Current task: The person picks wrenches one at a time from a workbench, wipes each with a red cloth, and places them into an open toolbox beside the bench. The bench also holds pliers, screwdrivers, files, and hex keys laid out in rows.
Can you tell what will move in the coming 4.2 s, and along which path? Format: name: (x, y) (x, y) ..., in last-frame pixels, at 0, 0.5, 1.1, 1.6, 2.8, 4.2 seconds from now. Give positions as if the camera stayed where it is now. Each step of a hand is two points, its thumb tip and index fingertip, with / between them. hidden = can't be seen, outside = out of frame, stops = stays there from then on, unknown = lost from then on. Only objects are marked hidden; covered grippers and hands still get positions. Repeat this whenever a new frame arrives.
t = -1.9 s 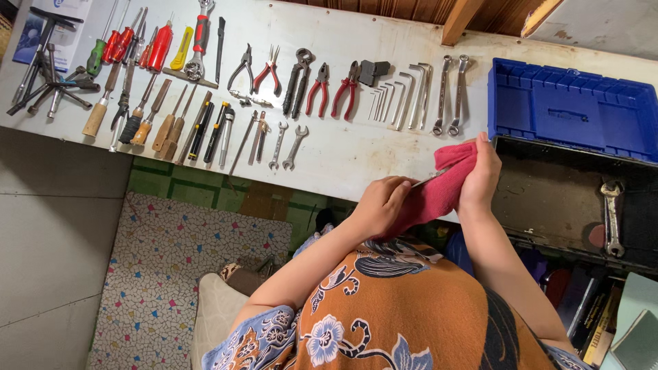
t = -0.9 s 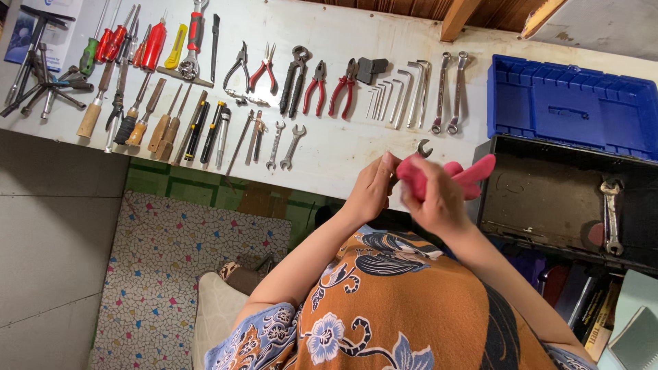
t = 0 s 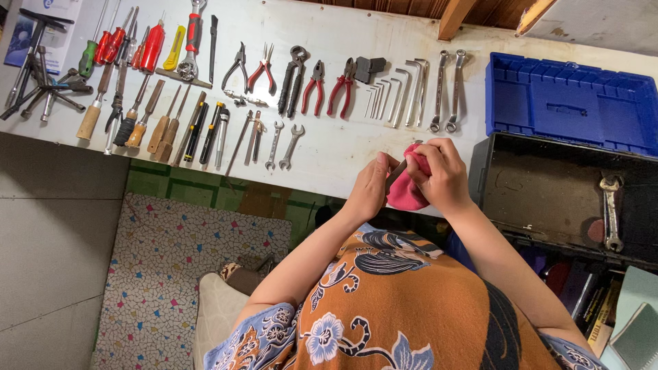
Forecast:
red cloth: (408, 185) (403, 190) (425, 171) (407, 187) (434, 160) (422, 176)
left hand: (380, 154)/(397, 176) (376, 156)/(393, 175) (377, 154)/(400, 175) (388, 159)/(393, 193) (395, 167)/(389, 194) (404, 162)/(404, 180)
right hand: (406, 159)/(417, 154) (400, 163)/(407, 158) (390, 189)/(399, 181) (401, 172)/(409, 163) (443, 141)/(455, 134) (417, 150)/(424, 146)

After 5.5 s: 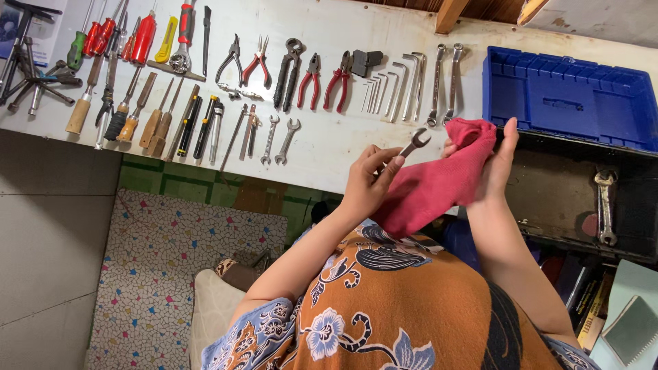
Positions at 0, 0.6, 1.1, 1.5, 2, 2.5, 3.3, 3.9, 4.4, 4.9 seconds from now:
red cloth: (437, 182) (406, 186) (406, 192) (419, 168) (411, 149) stops
silver open-end wrench: (401, 154) (414, 155) (409, 158) (398, 167) (397, 155) (490, 197) (592, 193) (579, 192) (614, 187) (611, 206)
left hand: (401, 161)/(401, 150) (416, 161)/(412, 149) (416, 165)/(399, 156) (405, 169)/(400, 164) (406, 163)/(396, 160) (476, 198)/(470, 182) (526, 221)/(525, 192) (527, 219)/(523, 193) (508, 210)/(505, 183) (413, 176)/(409, 150)
right hand: (516, 118)/(465, 127) (398, 191)/(410, 144) (400, 184)/(409, 162) (404, 175)/(413, 154) (422, 169)/(429, 150) (473, 198)/(485, 183) (589, 202)/(593, 201) (573, 197)/(577, 203) (579, 183)/(592, 185) (435, 167)/(439, 155)

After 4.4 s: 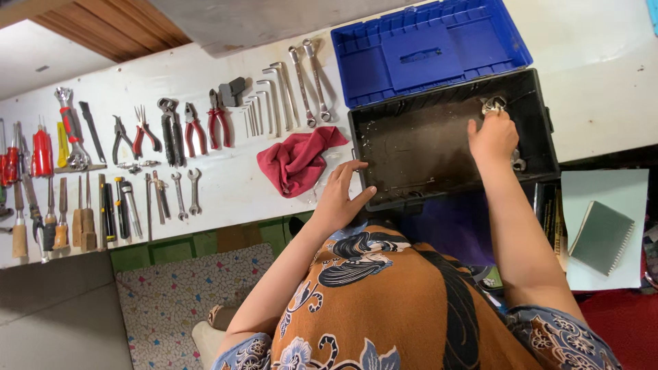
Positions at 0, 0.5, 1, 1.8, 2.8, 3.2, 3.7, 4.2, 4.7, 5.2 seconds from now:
red cloth: (296, 160) (296, 160) (296, 160) (303, 162) (276, 197) (245, 187) (295, 185) (252, 195) (263, 200) (275, 219)
silver open-end wrench: (499, 115) (477, 147) stops
dark steel open-end wrench: (194, 191) (194, 191) (205, 184) (227, 190) (231, 213) (235, 209) (240, 203) (216, 181) (219, 188) (219, 207)
left hand: (372, 191)/(363, 166) (287, 190)/(272, 168) (224, 198)/(214, 182) (234, 199)/(231, 192) (247, 213)/(256, 205) (228, 208)/(253, 210) (271, 222)/(264, 201) (232, 187)/(238, 180) (227, 197)/(218, 179) (217, 190)/(213, 188)
right hand: (472, 122)/(486, 118) (292, 177)/(292, 165) (249, 204)/(246, 192) (295, 191)/(285, 158) (268, 139)/(283, 162) (232, 211)/(245, 192) (301, 116)/(295, 152) (258, 172)/(237, 162) (245, 189)/(249, 177) (256, 220)/(256, 205)

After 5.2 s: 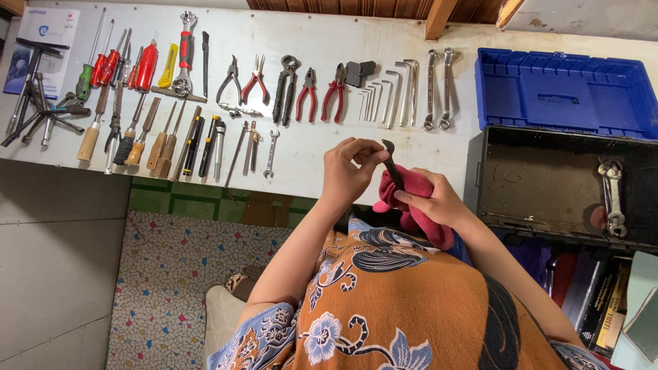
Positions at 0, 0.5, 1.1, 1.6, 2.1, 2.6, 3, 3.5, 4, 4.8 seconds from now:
red cloth: (416, 200) (439, 182) (405, 185) (444, 188) (454, 203) (427, 208) (439, 209) (466, 150) (426, 207) (439, 165)
dark steel open-end wrench: (393, 171) (413, 189) (422, 190) (431, 191) (423, 198) (432, 197) (440, 195) (435, 195) (431, 194) (427, 191)
left hand: (385, 154)/(380, 150) (403, 195)/(399, 202) (412, 190)/(382, 198) (423, 192)/(397, 200) (416, 193)/(392, 203) (419, 192)/(400, 198) (431, 196)/(422, 196) (419, 182)/(403, 206) (424, 194)/(404, 208) (413, 180)/(402, 194)
right hand: (397, 195)/(394, 181) (433, 173)/(434, 156) (391, 209)/(399, 168) (449, 157)/(452, 156) (449, 169)/(446, 159) (416, 190)/(432, 191) (494, 140)/(462, 163) (411, 183)/(426, 184) (467, 147)/(440, 181) (410, 179)/(416, 169)

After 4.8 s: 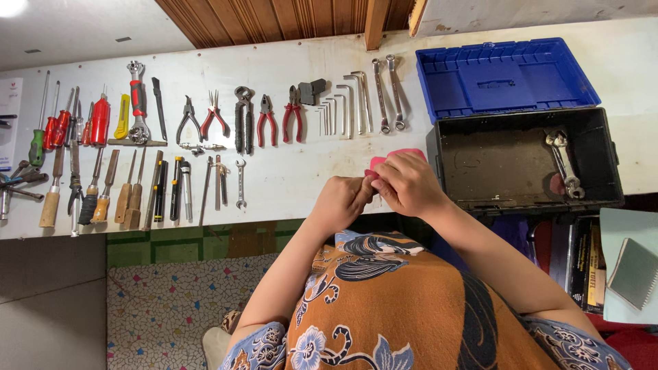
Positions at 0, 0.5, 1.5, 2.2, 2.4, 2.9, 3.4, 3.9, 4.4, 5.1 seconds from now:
red cloth: (396, 161) (397, 195) (405, 193) (386, 185) (390, 193) (398, 192) (393, 196) (401, 190) (403, 187) (388, 174)
dark steel open-end wrench: (392, 187) (387, 186) (393, 181) (398, 164) (393, 177) (385, 180) (375, 182) (373, 186) (387, 180) (361, 172)
left hand: (374, 180)/(368, 194) (376, 181)/(366, 197) (380, 189)/(363, 199) (380, 186)/(377, 185) (380, 191)/(353, 189) (388, 187)/(380, 191) (366, 168)/(360, 173) (373, 192)/(366, 194) (375, 180)/(372, 190) (356, 168)/(361, 178)
right hand: (371, 179)/(376, 168) (426, 129)/(414, 154) (450, 132)/(429, 146) (396, 166)/(388, 165) (389, 178)/(384, 179) (377, 200)/(388, 192) (369, 202)/(380, 191) (382, 195)/(397, 185) (425, 141)/(412, 157) (375, 204)/(382, 169)

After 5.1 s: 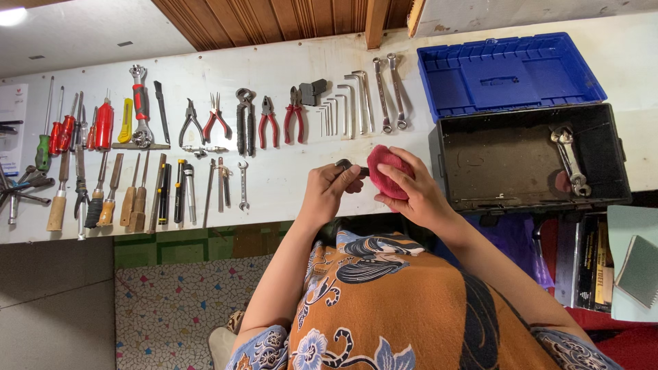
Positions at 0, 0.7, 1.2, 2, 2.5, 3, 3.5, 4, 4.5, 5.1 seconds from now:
red cloth: (389, 173) (393, 202) (406, 179) (400, 199) (399, 182) (398, 190) (388, 185) (388, 197) stops
dark steel open-end wrench: (361, 171) (375, 178) (377, 191) (364, 175) (374, 172) (372, 173) (366, 177) (371, 179) (367, 177) (362, 175)
left hand: (356, 167)/(361, 176) (365, 174)/(369, 183) (372, 185)/(363, 193) (360, 172)/(352, 188) (367, 168)/(365, 181) (370, 172)/(371, 178) (374, 181)/(373, 183) (381, 186)/(380, 189) (379, 180)/(371, 187) (358, 170)/(361, 184)
right hand: (376, 203)/(382, 168) (400, 156)/(392, 163) (406, 164)/(415, 136) (393, 190)/(388, 163) (405, 159)/(402, 145) (396, 172)/(399, 157) (382, 191)/(382, 164) (387, 191)/(384, 161) (381, 189)/(387, 169) (381, 192)/(382, 168)

